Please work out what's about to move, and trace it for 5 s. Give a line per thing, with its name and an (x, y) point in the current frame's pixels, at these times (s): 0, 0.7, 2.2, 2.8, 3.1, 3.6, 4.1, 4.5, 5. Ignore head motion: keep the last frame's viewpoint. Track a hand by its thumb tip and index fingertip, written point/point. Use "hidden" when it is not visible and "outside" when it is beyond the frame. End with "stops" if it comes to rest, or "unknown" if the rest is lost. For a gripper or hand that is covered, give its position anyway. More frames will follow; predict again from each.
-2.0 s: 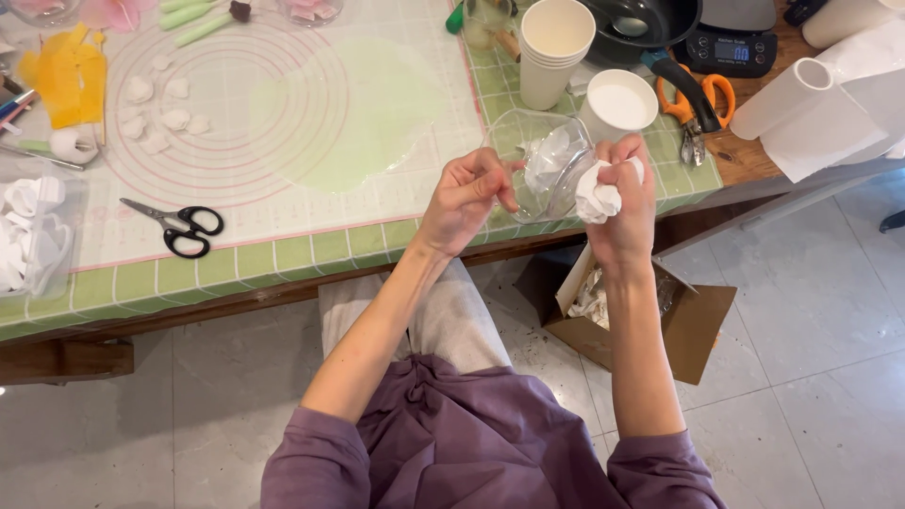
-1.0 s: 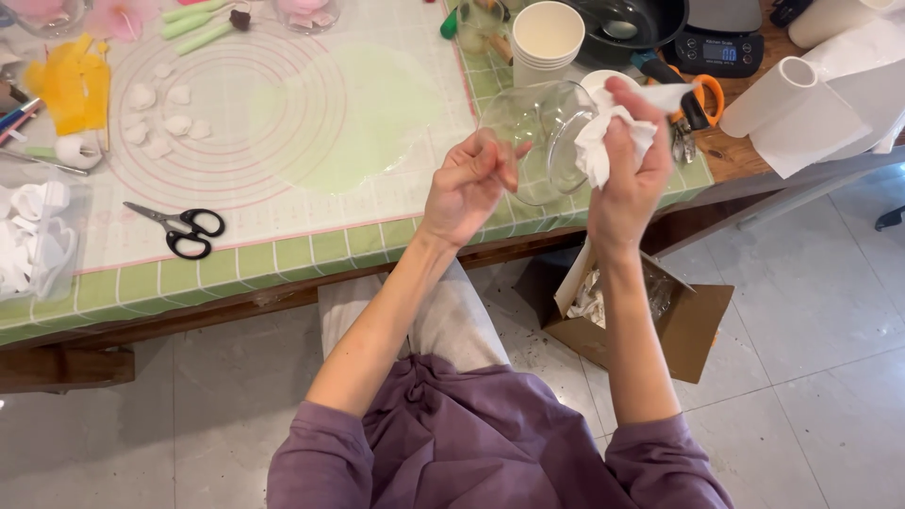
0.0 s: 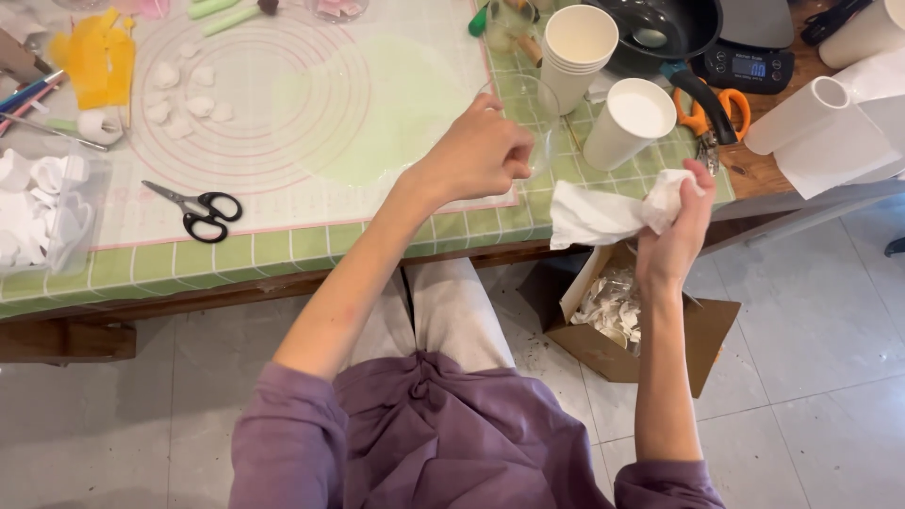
clear glass tumbler: (519, 124) (504, 141) (533, 155) stops
crumpled white paper towel: (617, 209) (617, 209) (685, 280) (657, 275) stops
white paper cup: (580, 41) (580, 41) (580, 41) (580, 41) (591, 59) (550, 61) (559, 50) (559, 45) outside
paper cup full of white granules: (629, 123) (629, 123) (629, 123) (629, 123) (649, 136) stops
stack of white paper cups: (570, 78) (570, 78) (570, 78) (570, 78) (577, 97) (536, 96) (542, 93) (540, 90) (544, 78)
left hand: (525, 171)/(510, 170) (510, 175)/(506, 106) (505, 184)/(484, 111) (592, 76)/outside (583, 100)/(602, 9) (546, 99)/(552, 13) (567, 84)/outside (566, 79)/outside (611, 12)/outside
right hand: (691, 180)/(695, 159) (645, 209)/(643, 188) (694, 286)/(758, 285) (604, 165)/(709, 118) (598, 162)/(653, 124) (603, 159)/(653, 129) stops

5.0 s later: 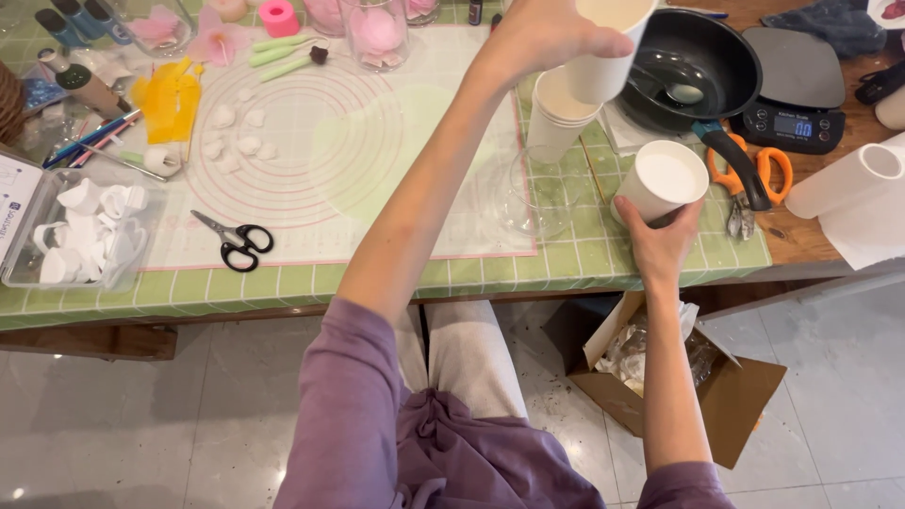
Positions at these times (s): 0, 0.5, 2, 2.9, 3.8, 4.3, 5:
clear glass tumbler: (525, 198) (525, 198) (525, 198) (456, 30) (451, 45) stops
white paper cup: (605, 42) (632, 220) (610, 217) (610, 217) (610, 217) (579, 185) (564, 188)
paper cup full of white granules: (663, 181) (693, 180) (676, 177) (673, 172) (669, 161) (667, 165) (651, 156)
left hand: (619, 59)/(598, 14) (630, 261)/(647, 159) (549, 226)/(502, 85) (490, 36)/outside (587, 223)/(549, 95) (587, 228)/(538, 142) (573, 225)/(539, 163)
right hand: (619, 200)/(679, 171) (639, 200)/(714, 176) (634, 199)/(701, 173) (625, 206)/(692, 178) (623, 205)/(691, 176) (630, 195)/(691, 173) (640, 185)/(692, 135)

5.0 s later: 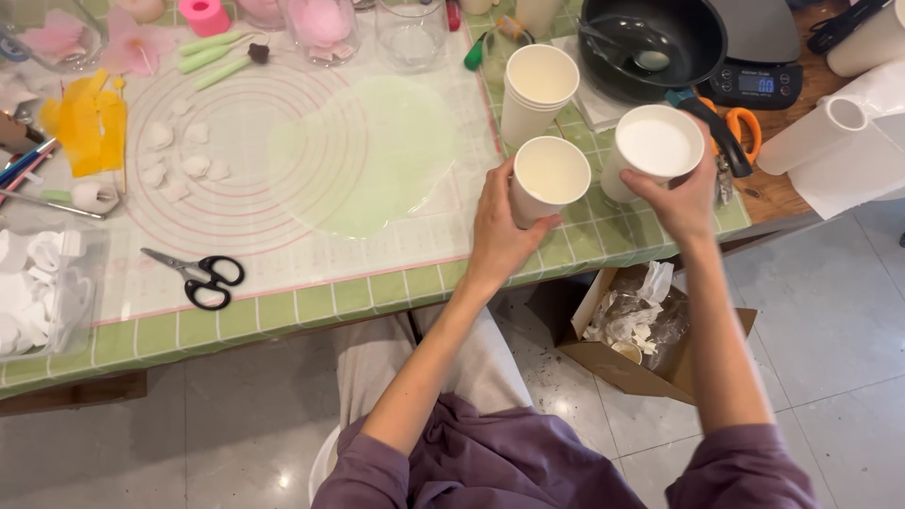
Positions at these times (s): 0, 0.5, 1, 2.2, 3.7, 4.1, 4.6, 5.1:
white paper cup: (547, 180) (550, 181) (552, 184) (556, 195) (558, 196) (559, 197) (554, 192) (557, 201)
paper cup full of white granules: (653, 151) (634, 148) (627, 147) (626, 167) (625, 168) (625, 167) (636, 164) (666, 157)
left hand: (561, 218)/(520, 157) (559, 222)/(521, 158) (561, 223)/(524, 158) (559, 236)/(538, 165) (559, 237)/(539, 165) (558, 237)/(541, 164) (563, 234)/(534, 163) (556, 234)/(533, 167)
right hand: (625, 170)/(673, 113) (614, 190)/(630, 111) (619, 190)/(617, 119) (623, 214)/(613, 141) (619, 214)/(610, 144) (619, 210)/(609, 145) (624, 214)/(626, 137) (642, 170)/(680, 129)

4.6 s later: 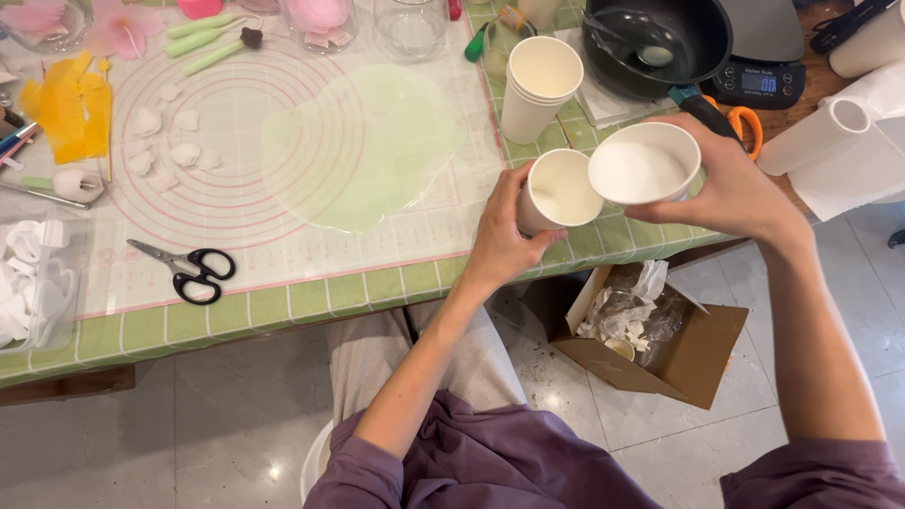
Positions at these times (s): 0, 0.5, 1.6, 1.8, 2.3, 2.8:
white paper cup: (560, 192) (564, 201) (554, 181) (556, 203) (559, 206) (528, 170)
paper cup full of white granules: (645, 167) (673, 160) stops
left hand: (568, 235)/(541, 162) (561, 235)/(541, 167) (558, 229)/(533, 153) (543, 235)/(543, 161) (536, 233)/(558, 167) (546, 221)/(519, 148)
right hand: (632, 217)/(635, 139) (648, 172)/(687, 132) (634, 177)/(693, 136) (631, 177)/(692, 140) stops

